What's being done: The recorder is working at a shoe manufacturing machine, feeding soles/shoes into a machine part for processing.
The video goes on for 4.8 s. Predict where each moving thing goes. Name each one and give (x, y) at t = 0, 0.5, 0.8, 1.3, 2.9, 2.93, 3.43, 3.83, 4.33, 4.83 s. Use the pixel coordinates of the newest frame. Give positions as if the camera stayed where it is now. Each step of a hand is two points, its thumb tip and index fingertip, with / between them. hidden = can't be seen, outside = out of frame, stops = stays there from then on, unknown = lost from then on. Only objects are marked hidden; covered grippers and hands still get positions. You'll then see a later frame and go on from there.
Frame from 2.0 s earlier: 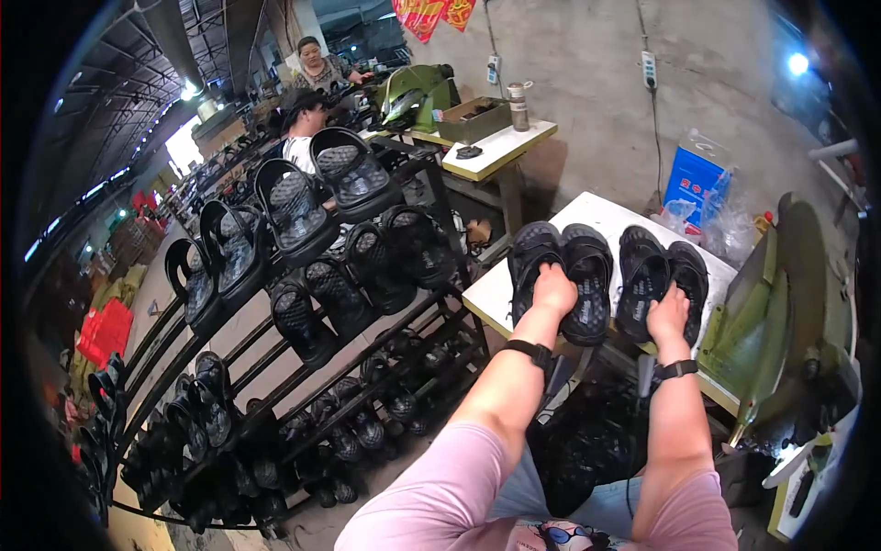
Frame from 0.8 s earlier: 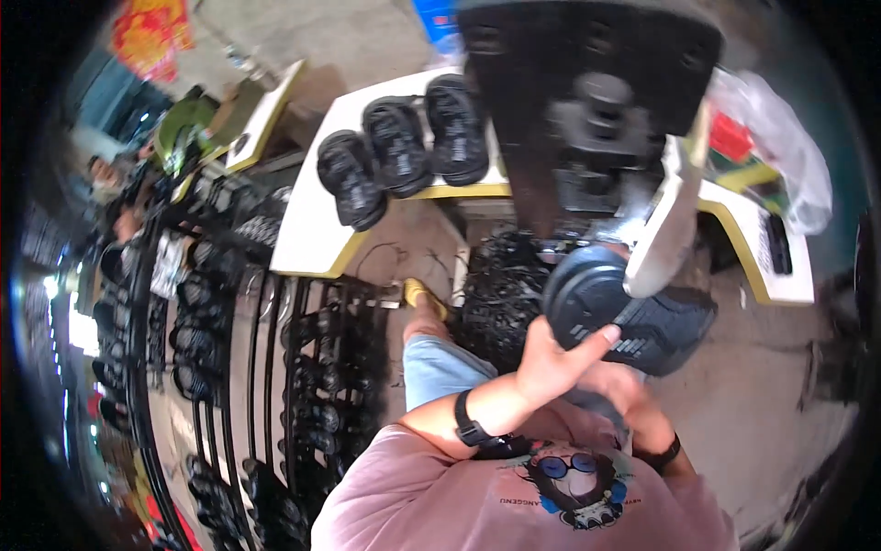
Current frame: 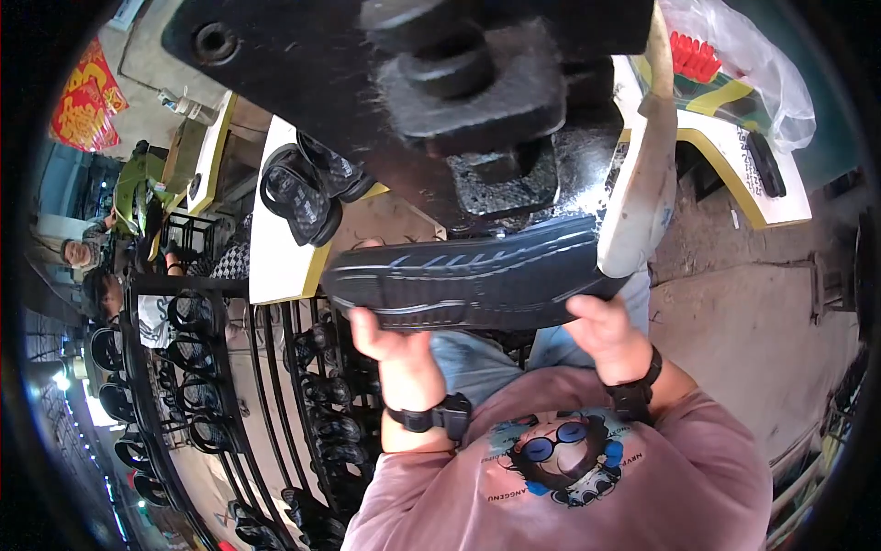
black sandal: (475, 282) (487, 279) (529, 287) (550, 288) (506, 308) (500, 314) (259, 248) stops
black sandal: (300, 196) (300, 196) (300, 196) (300, 196) (300, 196) (300, 196) (300, 196) (313, 287) (598, 286) (551, 273)
left hand: (346, 312)/(358, 247) (461, 309)/(442, 257) (524, 321)/(499, 268) (508, 320)/(481, 273) (444, 296)/(437, 259) (433, 302)/(419, 267) (309, 278)/(288, 254) (356, 309)/(331, 299) (582, 307)/(572, 267) (476, 322)/(467, 264)
right hand: (569, 309)/(559, 252) (485, 316)/(484, 262) (528, 286)/(550, 235) (541, 410)/(557, 391) (540, 308)/(542, 254) (537, 314)/(535, 258) (515, 302)/(511, 268) (484, 325)/(483, 271) (600, 361)/(634, 330) (654, 292)/(636, 241)

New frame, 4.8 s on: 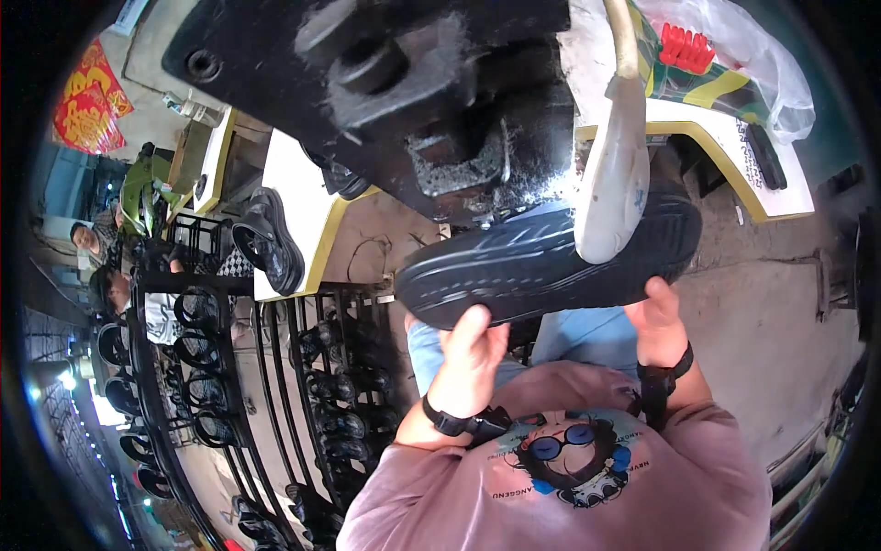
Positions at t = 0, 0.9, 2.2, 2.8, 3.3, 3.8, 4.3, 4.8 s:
black sandal: (548, 264) (495, 284) (483, 271) (506, 271) (478, 288) (282, 203) (291, 203) (291, 203)
black sandal: (339, 174) (339, 174) (339, 174) (339, 174) (339, 174) (339, 174) (379, 267) (579, 269)
left hand: (473, 312)/(466, 256) (464, 322)/(434, 281) (338, 287)/(363, 240) (499, 290)/(474, 257) (441, 276)/(422, 244) (327, 237)/(326, 212) (446, 297)/(436, 269) (578, 303)/(570, 262)
right hand: (653, 286)/(635, 235) (527, 299)/(537, 264) (514, 307)/(505, 266) (512, 306)/(545, 240) (518, 296)/(535, 236) (521, 291)/(524, 241) (496, 322)/(491, 258) (582, 374)/(606, 332)

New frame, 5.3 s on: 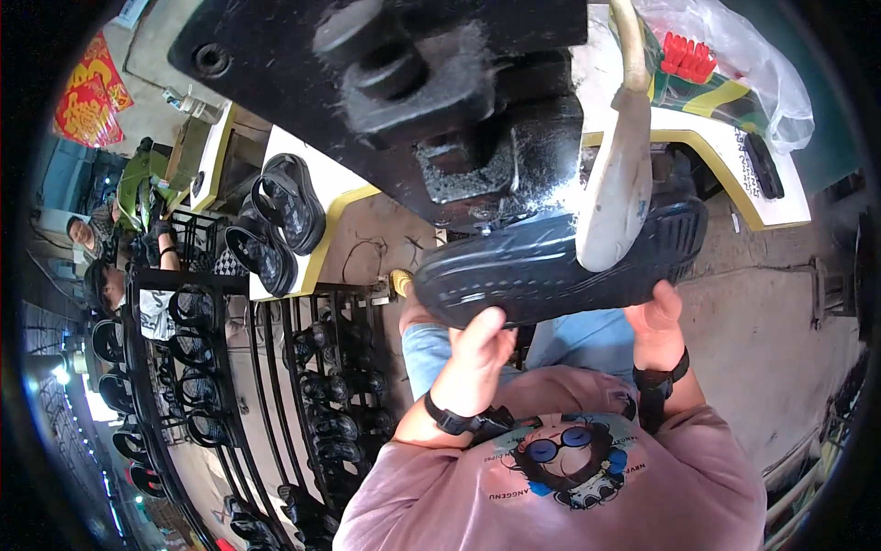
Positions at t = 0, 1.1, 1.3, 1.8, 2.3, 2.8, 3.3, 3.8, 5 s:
black sandal: (557, 264) (505, 290) (540, 281) (539, 274) (482, 281) (507, 272) (500, 290) (309, 170) (325, 173)
black sandal: (369, 130) (369, 130) (369, 130) (369, 130) (369, 130) (369, 130) (369, 130) (369, 130) (598, 271)
left hand: (489, 316)/(482, 260) (497, 335)/(462, 276) (540, 332)/(532, 262) (485, 313)/(477, 255) (337, 269)/(346, 227) (498, 292)/(476, 256) (448, 279)/(441, 242) (344, 207)/(340, 179) (577, 296)/(568, 265)
right hand: (662, 286)/(643, 231) (521, 314)/(531, 275) (535, 283)/(550, 225) (549, 372)/(540, 334) (509, 313)/(505, 273) (491, 308)/(534, 243) (526, 303)/(545, 231) (533, 275)/(556, 226) (604, 399)/(586, 356)

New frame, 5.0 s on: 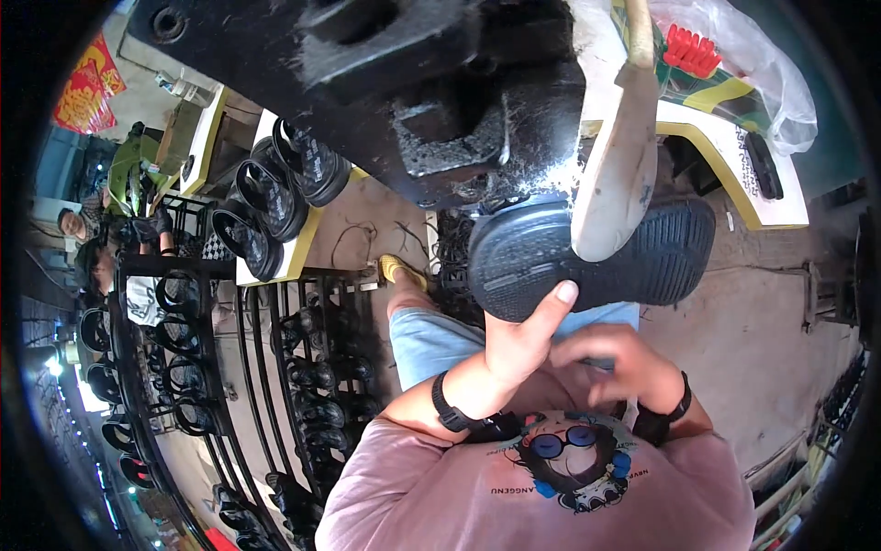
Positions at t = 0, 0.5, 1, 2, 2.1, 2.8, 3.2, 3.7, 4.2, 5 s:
black sandal: (248, 237) (248, 237) (248, 237) (248, 237) (248, 237) (248, 237) (248, 237) (248, 237) (248, 237) (294, 439)
black sandal: (273, 193) (273, 193) (273, 193) (273, 193) (273, 193) (273, 193) (273, 193) (273, 193) (273, 193) (305, 408)
black sandal: (312, 161) (312, 161) (312, 161) (312, 161) (312, 161) (312, 161) (312, 161) (312, 161) (312, 161) (328, 369)
black sandal: (592, 259) (493, 265) (469, 267) (512, 258) (515, 257) (484, 256) (502, 266) (431, 278) (355, 111) (317, 327)
left hand: (569, 286)/(560, 253) (386, 307)/(405, 249) (446, 293)/(430, 227) (475, 293)/(466, 232) (467, 291)/(459, 231) (471, 278)/(447, 233) (474, 287)/(460, 249) (393, 265)/(366, 232) (309, 193)/(286, 188) (309, 421)/(296, 423)
right hand: (595, 393)/(577, 347) (595, 304)/(586, 244) (488, 304)/(489, 240) (524, 356)/(528, 324) (527, 362)/(523, 328) (451, 302)/(443, 261) (521, 303)/(546, 226) (494, 294)/(538, 212) (358, 158)/(376, 112) (347, 364)/(347, 346)

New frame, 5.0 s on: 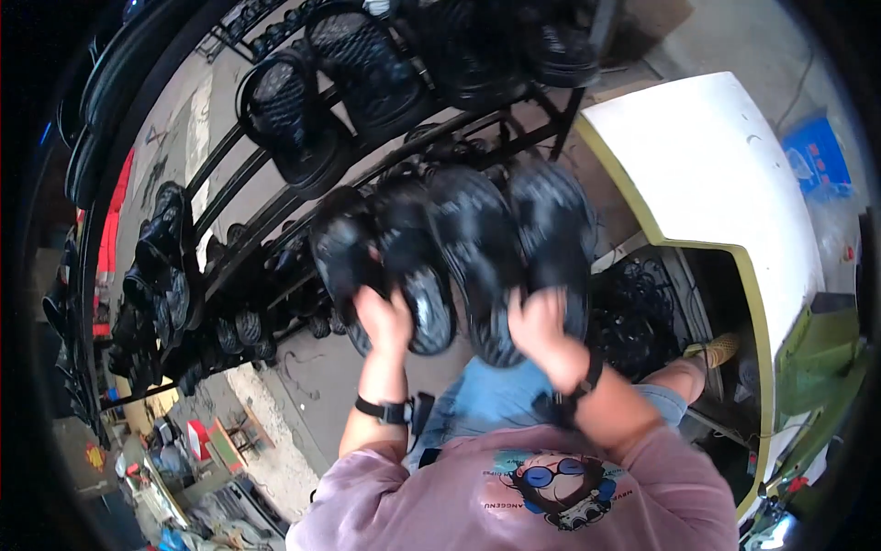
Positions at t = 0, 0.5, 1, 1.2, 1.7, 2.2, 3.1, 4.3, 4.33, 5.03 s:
black sandal: hidden hidden hidden hidden (551, 210) (708, 164) (717, 518) (731, 475) (729, 473) (719, 461)
black sandal: hidden hidden hidden hidden (619, 291) (761, 217) stops
black sandal: hidden hidden hidden hidden (698, 321) (798, 274) stops
black sandal: hidden hidden hidden hidden (746, 343) (808, 298) stops
left hand: (393, 275)/(373, 256) (413, 161)/(386, 147) (383, 235)/(370, 223) (409, 246)/(404, 236) (573, 293)/(581, 269) (675, 232)/(712, 187) (711, 515)/(725, 501) (720, 508)/(775, 416) (718, 506)/(768, 417) (709, 481)/(737, 426)
right hand: (511, 295)/(527, 279) (485, 134)/(501, 105) (462, 193)/(465, 182) (480, 214)/(482, 210) (714, 368)/(734, 358) (753, 310)/(789, 304) outside/(640, 550) (702, 509)/(720, 475) (701, 509)/(719, 475) (695, 514)/(722, 487)

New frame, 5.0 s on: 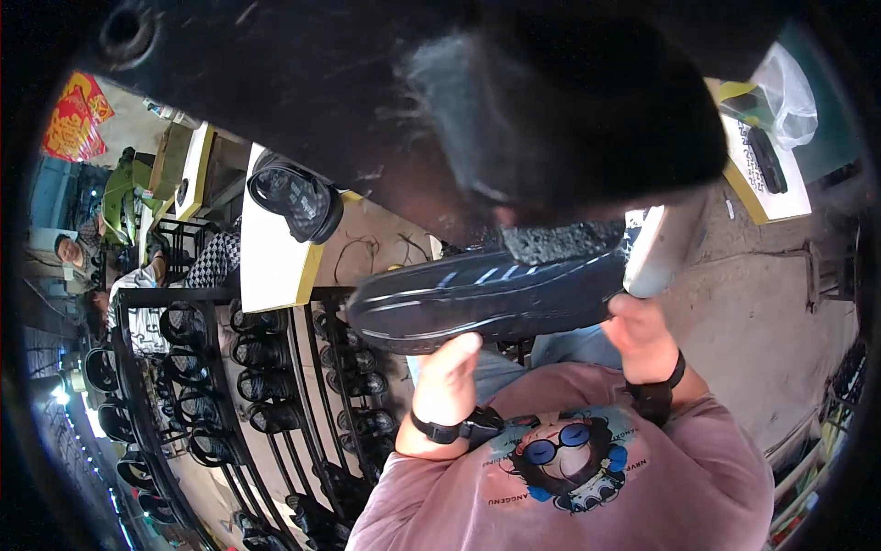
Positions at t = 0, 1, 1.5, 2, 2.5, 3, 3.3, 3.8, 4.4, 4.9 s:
black sandal: (485, 298) (522, 307) (537, 303) (555, 292) (525, 288) (547, 291) (525, 328) (250, 257) (250, 268) (250, 268)
black sandal: (293, 197) (293, 197) (293, 197) (293, 197) (293, 197) (293, 197) (293, 197) (293, 197) (494, 389) (606, 273)
left hand: (473, 339)/(441, 269) (494, 325)/(458, 274) (530, 313)/(508, 261) (428, 323)/(437, 274) (514, 301)/(487, 261) (514, 304)/(493, 270) (462, 301)/(447, 264) (297, 290)/(276, 265) (508, 443)/(503, 361) (579, 301)/(566, 263)
right hand: (611, 310)/(602, 246) (519, 314)/(543, 256) (524, 289)/(574, 245) (587, 308)/(579, 261) (470, 331)/(464, 278) (570, 311)/(582, 242) (552, 310)/(560, 254) (527, 311)/(523, 269) (520, 413)/(504, 336) (597, 405)/(585, 362)

